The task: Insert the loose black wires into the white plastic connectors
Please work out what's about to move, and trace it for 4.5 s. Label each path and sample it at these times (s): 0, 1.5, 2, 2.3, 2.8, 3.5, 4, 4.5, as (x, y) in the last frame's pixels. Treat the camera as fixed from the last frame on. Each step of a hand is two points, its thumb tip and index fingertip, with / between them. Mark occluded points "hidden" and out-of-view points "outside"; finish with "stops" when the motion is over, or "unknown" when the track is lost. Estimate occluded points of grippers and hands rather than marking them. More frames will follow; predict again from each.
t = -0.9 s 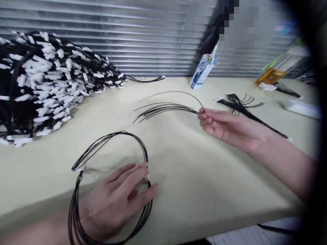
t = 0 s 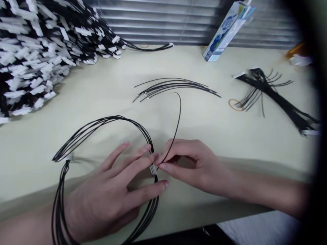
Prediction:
single thin black wire: (178, 127) (187, 142) (186, 149) (211, 154) (180, 123) stops
single thin black wire: hidden hidden hidden hidden hidden (183, 86) (214, 135) (201, 146)
left hand: (141, 191)/(166, 184) (139, 191)/(165, 185) (137, 191)/(165, 185) (136, 190)/(166, 187) (138, 187)/(167, 186) (132, 185)/(168, 185) (135, 189)/(168, 186) (139, 192)/(166, 187)
right hand: (161, 166)/(159, 169) (160, 165)/(159, 172) (157, 168)/(155, 172) (157, 169)/(155, 175) (218, 84)/(212, 87) (235, 79)/(227, 82) (199, 154)/(199, 150) (158, 162)/(154, 163)

